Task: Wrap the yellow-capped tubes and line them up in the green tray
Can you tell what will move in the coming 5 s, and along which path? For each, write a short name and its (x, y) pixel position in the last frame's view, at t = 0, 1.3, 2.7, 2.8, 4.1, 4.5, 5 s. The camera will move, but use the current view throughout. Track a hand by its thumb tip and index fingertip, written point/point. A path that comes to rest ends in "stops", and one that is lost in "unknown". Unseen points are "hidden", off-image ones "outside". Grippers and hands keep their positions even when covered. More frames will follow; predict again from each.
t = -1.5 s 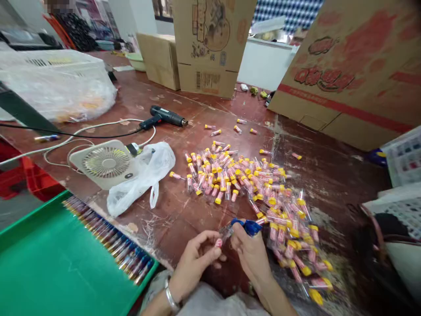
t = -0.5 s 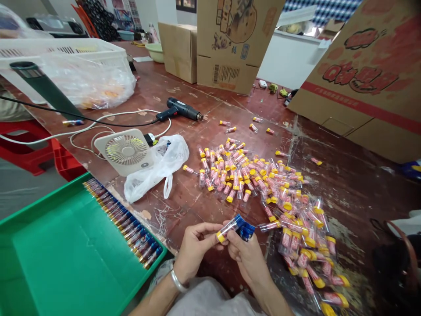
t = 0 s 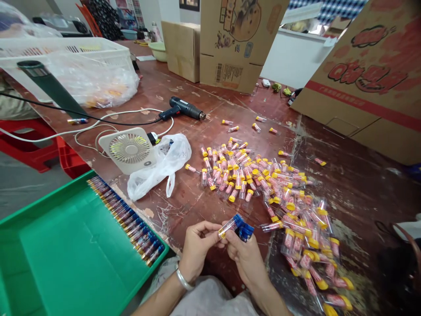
stack of blue wrapper sleeves: (244, 231) hidden (324, 251) (324, 251) (264, 233) (260, 233) (249, 235)
yellow-capped tube: (228, 227) (121, 236) hidden hidden hidden hidden hidden
yellow-capped tube: hidden hidden hidden hidden (236, 247) (236, 232) (230, 229)
left hand: (226, 231)/(224, 230) (122, 237)/(118, 238) (273, 231)/(277, 229) (271, 230)/(275, 228) (245, 248)/(235, 238) (236, 250)/(234, 229) (228, 234)/(225, 231)

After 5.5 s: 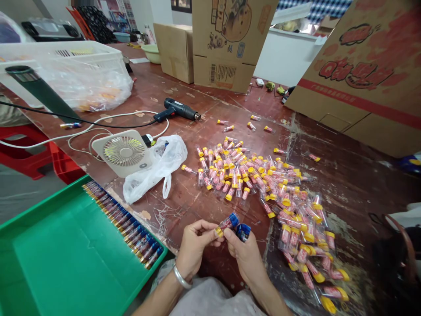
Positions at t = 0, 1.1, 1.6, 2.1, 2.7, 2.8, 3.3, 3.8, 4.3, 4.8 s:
stack of blue wrapper sleeves: (243, 232) (219, 229) (227, 227) (244, 231) (287, 233) (291, 235) (278, 230) (273, 232) (256, 231) (261, 230)
yellow-capped tube: (225, 226) (120, 234) hidden hidden hidden hidden hidden hidden hidden hidden
left hand: (224, 231)/(221, 230) (121, 229)/(119, 235) (180, 236)/(177, 235) (232, 241)/(225, 248) (253, 203)/(258, 203) (254, 207)/(262, 206) (244, 243)/(245, 236) (243, 242)/(242, 237) (241, 242)/(231, 227) (240, 244)/(231, 227)
right hand: (227, 228)/(233, 239) (207, 230)/(209, 229) (216, 228)/(218, 230) (235, 229)/(239, 236) (272, 227)/(280, 237) (275, 227)/(281, 238) (263, 219)/(266, 236) (255, 223)/(260, 237) (240, 229)/(239, 231) (246, 225)/(239, 220)

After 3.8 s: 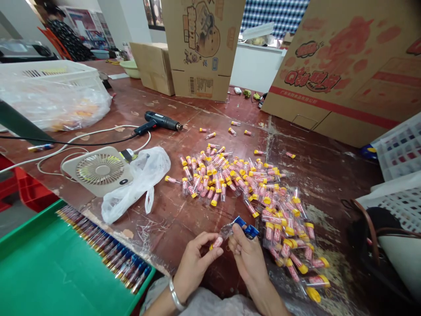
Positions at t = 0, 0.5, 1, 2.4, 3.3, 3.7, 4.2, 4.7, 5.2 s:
stack of blue wrapper sleeves: (251, 232) (237, 234) (242, 232) (229, 236) (217, 235) (212, 232) (212, 236) (218, 236) (232, 229)
yellow-capped tube: (217, 243) (216, 240) (218, 241) (211, 232) (78, 259) (98, 255) hidden hidden hidden
left hand: (224, 246)/(225, 241) (222, 247)/(213, 233) (221, 249)/(213, 234) (210, 238)/(209, 234) (82, 263)/(83, 261) (96, 253)/(98, 254) (106, 249)/(105, 244) (213, 246)/(210, 254) (207, 236)/(205, 251)
right hand: (234, 225)/(241, 238) (221, 234)/(222, 236) (227, 229)/(221, 225) (213, 233)/(210, 229) (199, 237)/(200, 232) (198, 233)/(199, 231) (200, 236)/(201, 238) (208, 238)/(211, 246) (226, 228)/(222, 229)

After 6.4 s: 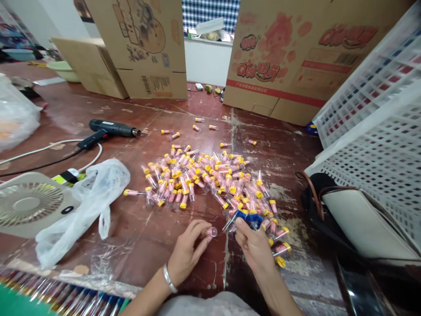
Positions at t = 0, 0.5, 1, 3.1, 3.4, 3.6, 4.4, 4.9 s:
stack of blue wrapper sleeves: (254, 221) (221, 214) (212, 226) hidden (179, 236) (178, 237) (201, 237) (222, 227)
yellow-capped tube: (211, 232) (191, 239) (192, 238) outside (38, 311) hidden hidden hidden
left hand: (209, 237)/(215, 229) (196, 243)/(197, 233) (195, 243)/(189, 231) outside (34, 308)/(31, 309) (18, 312)/(16, 309) (192, 249)/(189, 261) (198, 243)/(197, 258)
right hand: (237, 218)/(249, 230) (207, 214)/(220, 225) (196, 231)/(201, 235) unknown

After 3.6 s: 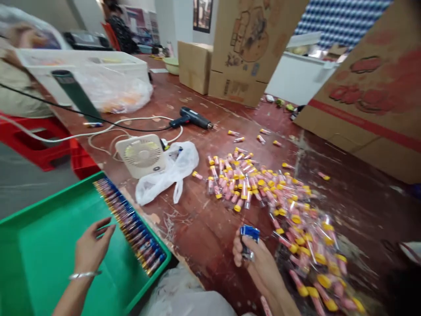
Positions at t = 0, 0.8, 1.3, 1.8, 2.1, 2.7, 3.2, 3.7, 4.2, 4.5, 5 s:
stack of blue wrapper sleeves: (249, 238) (271, 251) (299, 256) (314, 263) (317, 258) (298, 242) (289, 238) (274, 240) (275, 235) (268, 240) (266, 243)
yellow-capped tube: (266, 306) (266, 306) (266, 306) (268, 310) (257, 272) (243, 248) (243, 247) (241, 245) (244, 240) (242, 239) (240, 237)
left hand: (122, 221)/(118, 217) (261, 257)/(255, 267) (269, 255)/(264, 269) (278, 307)/(279, 304) (269, 281)/(274, 278) (256, 254)/(254, 245) (254, 256)/(252, 249) (250, 252)/(246, 244) (246, 253)/(244, 232) (245, 244)/(244, 232) (242, 241)/(238, 235)
right hand: (246, 234)/(240, 234) (266, 246)/(266, 254) (288, 250)/(282, 250) (296, 253)/(306, 273) (299, 249)/(308, 265) (279, 231)/(286, 248) (273, 227)/(276, 244) (254, 235)/(258, 245) (260, 233)/(251, 231) (252, 239)/(246, 239) (247, 239)/(241, 230)

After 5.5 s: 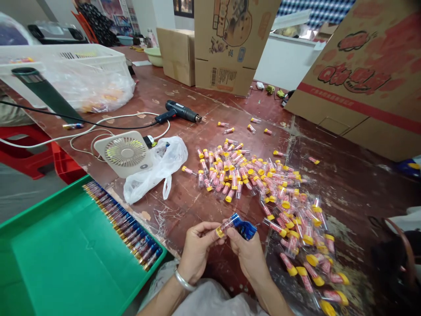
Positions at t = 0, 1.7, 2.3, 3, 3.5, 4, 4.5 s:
stack of blue wrapper sleeves: (247, 230) (225, 224) (232, 224) (276, 224) (280, 225) (289, 226) (269, 220)
yellow-capped tube: (226, 226) (106, 225) hidden hidden hidden hidden hidden
yellow-capped tube: hidden hidden hidden hidden hidden (231, 204) (228, 230)
left hand: (225, 230)/(222, 226) (107, 219)/(107, 221) (220, 239)/(215, 237) (228, 195)/(227, 192) (244, 201)/(236, 199) (230, 208)/(231, 203) (231, 236)/(230, 229)
right hand: (228, 226)/(224, 224) (217, 222)/(215, 225) (223, 223)/(225, 222) (262, 219)/(265, 226) (266, 219)/(270, 227) (272, 217)/(277, 226) (254, 213)/(259, 224)

